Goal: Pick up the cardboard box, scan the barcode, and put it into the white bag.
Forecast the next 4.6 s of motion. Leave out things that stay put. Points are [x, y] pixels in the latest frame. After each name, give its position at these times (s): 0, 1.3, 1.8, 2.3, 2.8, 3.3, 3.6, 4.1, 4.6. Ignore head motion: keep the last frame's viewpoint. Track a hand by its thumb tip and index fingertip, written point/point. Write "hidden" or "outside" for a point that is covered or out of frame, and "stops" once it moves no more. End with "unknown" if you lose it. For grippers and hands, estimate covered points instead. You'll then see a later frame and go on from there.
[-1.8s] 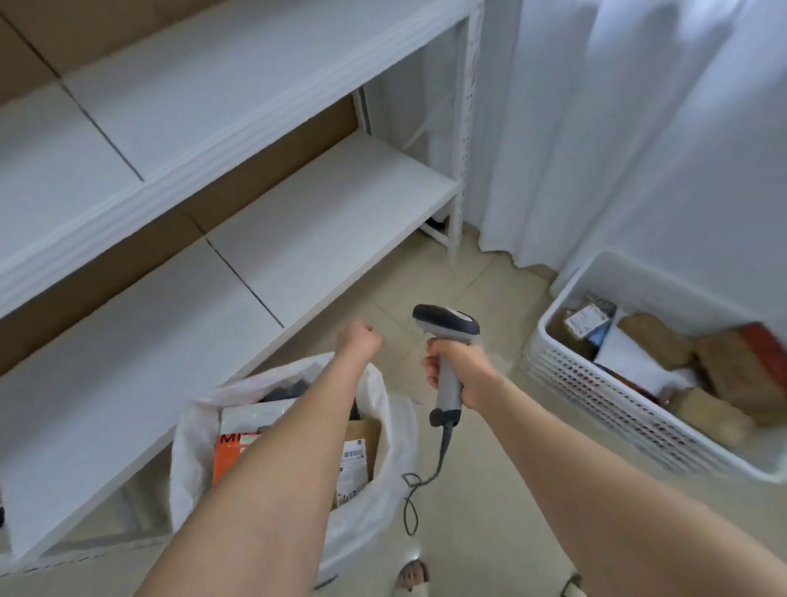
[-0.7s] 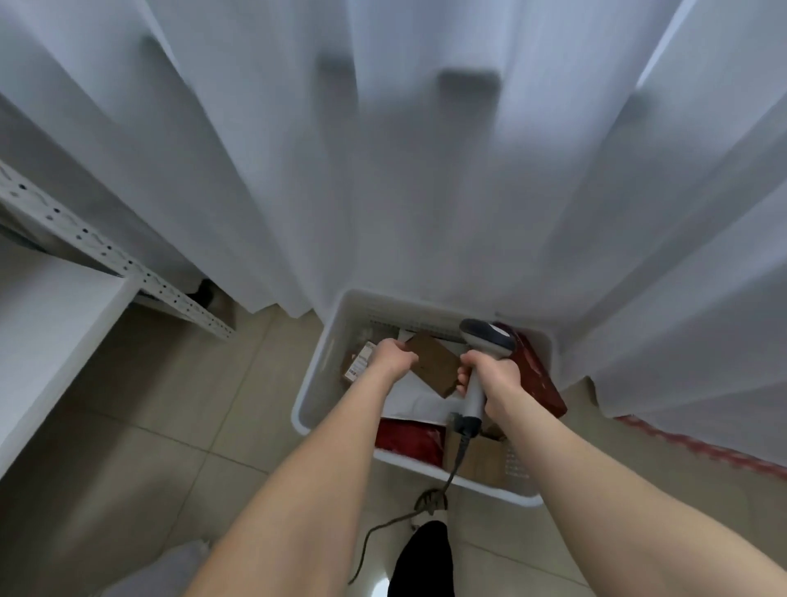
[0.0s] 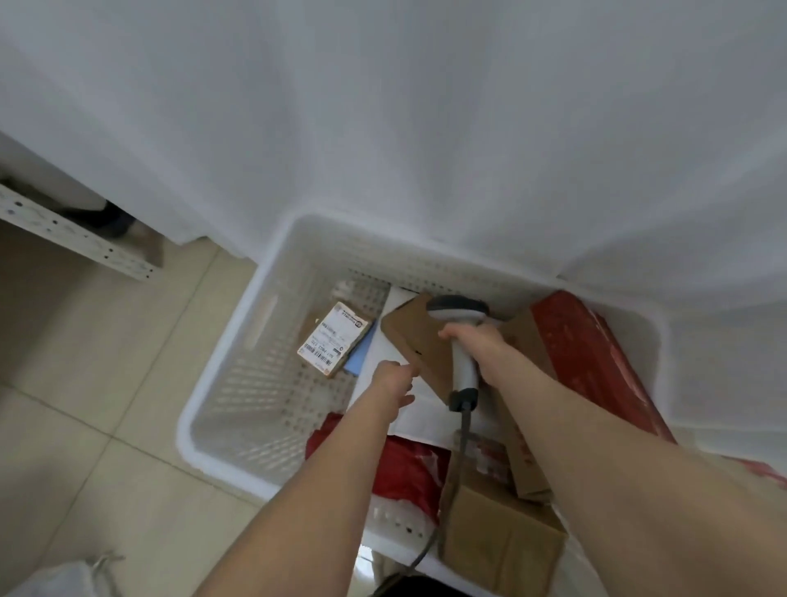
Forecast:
gray corded barcode scanner: [461, 338] [602, 244] hidden hidden hidden hidden hidden hidden hidden
flat brown cardboard box: [421, 340] [348, 160] hidden hidden hidden hidden hidden hidden hidden
left hand: [418, 374]/[404, 375] [149, 219]/[225, 127] unknown
right hand: [436, 333]/[455, 333] [554, 31]/[509, 194] unknown

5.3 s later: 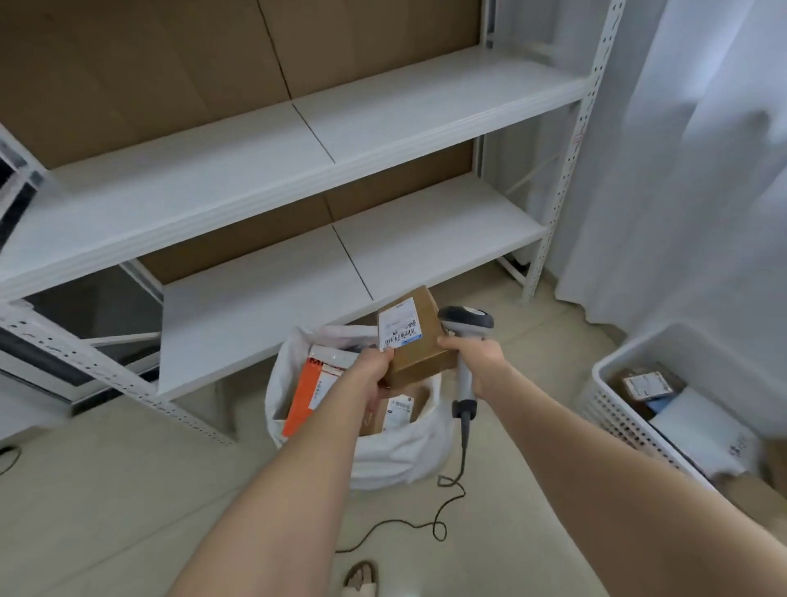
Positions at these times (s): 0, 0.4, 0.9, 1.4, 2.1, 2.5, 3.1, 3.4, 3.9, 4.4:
gray corded barcode scanner: [465, 351] [367, 364] [347, 368] [311, 384] [337, 379] [394, 368] [663, 421] [752, 400] outside [731, 379]
flat brown cardboard box: [414, 336] [314, 344] [308, 345] [289, 363] [287, 358] [287, 358] hidden hidden hidden hidden
left hand: [393, 349]/[397, 352] [311, 362]/[316, 364] [298, 360]/[279, 353] [273, 355]/[274, 358] [286, 358]/[286, 339] [352, 338]/[359, 325] [587, 356]/[589, 337] [674, 337]/[677, 320] [737, 330]/[732, 319] [680, 364]/[669, 360]
right hand: [435, 339]/[456, 342] [346, 353]/[358, 360] [328, 363]/[341, 369] [304, 388]/[315, 384] [328, 379]/[330, 383] [382, 364]/[381, 367] [653, 393]/[650, 399] [746, 373]/[734, 379] outside [718, 375]/[720, 376]

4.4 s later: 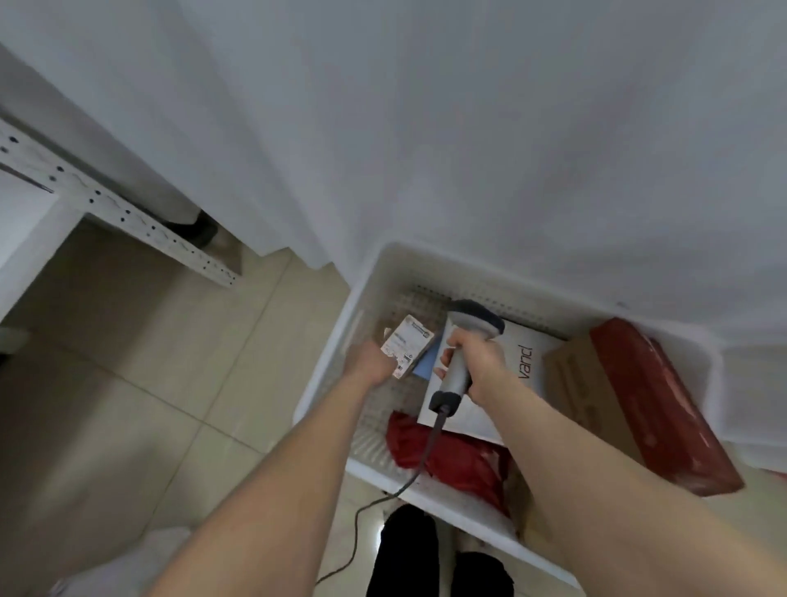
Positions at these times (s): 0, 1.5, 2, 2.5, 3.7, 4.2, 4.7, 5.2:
gray corded barcode scanner: [464, 348] [541, 379] hidden hidden hidden hidden hidden hidden
small cardboard box with white label: [405, 345] [417, 304] [404, 183] hidden hidden hidden hidden hidden
left hand: [393, 356]/[382, 345] [359, 208]/[289, 238] unknown
right hand: [445, 350]/[448, 351] [493, 309]/[479, 336] unknown

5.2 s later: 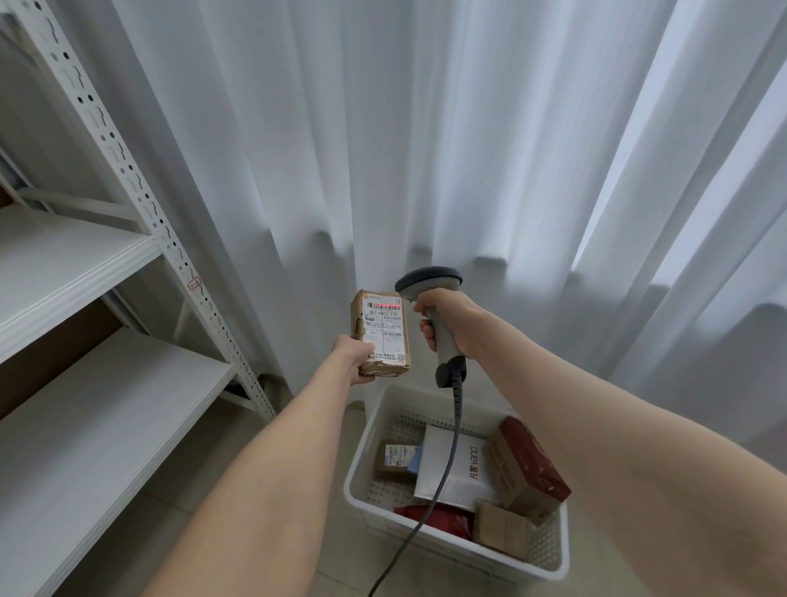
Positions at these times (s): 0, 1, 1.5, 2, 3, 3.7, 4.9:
gray corded barcode scanner: [438, 314] [395, 382] outside outside outside outside [575, 473]
small cardboard box with white label: [381, 332] [332, 412] outside outside outside outside hidden
left hand: [370, 352]/[370, 347] [334, 410]/[334, 404] outside outside outside [233, 571]/[234, 548] [533, 453]/[511, 451]
right hand: [416, 314]/[422, 314] [370, 378]/[375, 380] outside outside outside outside [558, 462]/[567, 469]

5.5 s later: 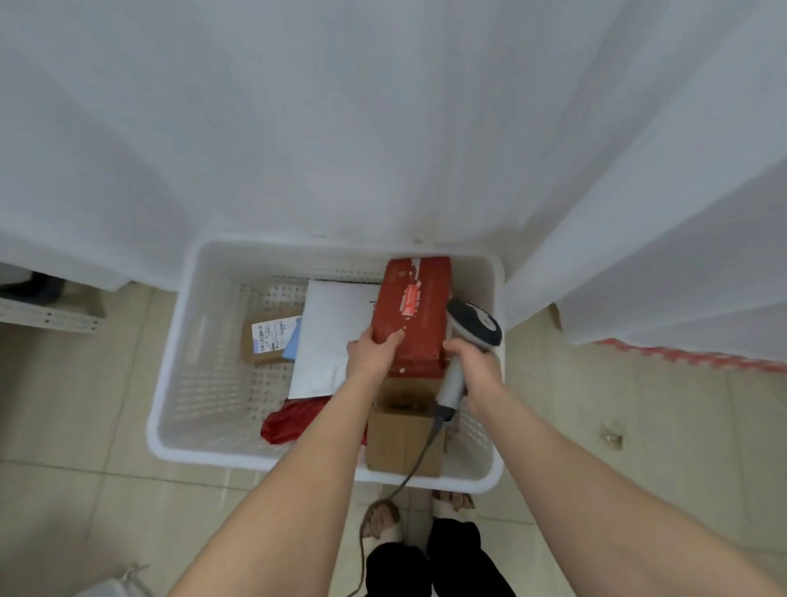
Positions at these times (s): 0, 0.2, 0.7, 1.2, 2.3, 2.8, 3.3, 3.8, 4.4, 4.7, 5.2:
gray corded barcode scanner: [462, 352] [424, 347] [345, 362] [394, 373] hidden hidden hidden hidden hidden hidden hidden
large red and brown cardboard box: [412, 326] [380, 328] [331, 369] [311, 324] hidden hidden hidden hidden hidden hidden hidden
left hand: [401, 329]/[381, 326] [381, 315]/[334, 314] [333, 363]/[317, 380] [216, 351]/[221, 340] unknown
right hand: [440, 348]/[446, 345] [400, 346]/[405, 342] [317, 365]/[328, 358] [340, 352]/[372, 355] unknown

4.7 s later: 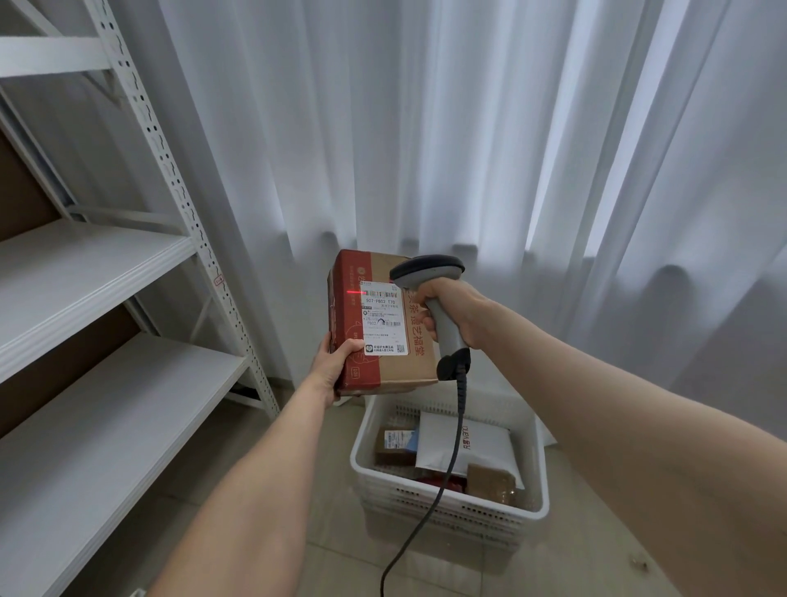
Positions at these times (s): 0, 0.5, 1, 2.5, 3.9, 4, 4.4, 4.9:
gray corded barcode scanner: [438, 305] [434, 305] [430, 310] [415, 327] outside outside outside outside
large red and brown cardboard box: [382, 321] [372, 324] [371, 327] [358, 337] outside outside outside outside
left hand: [363, 341]/[348, 332] [354, 345]/[337, 337] [352, 347]/[338, 340] [336, 357]/[325, 351] outside outside outside outside
right hand: [415, 304]/[409, 304] [410, 303]/[405, 307] [407, 308]/[402, 310] [389, 323]/[389, 327] outside outside outside outside

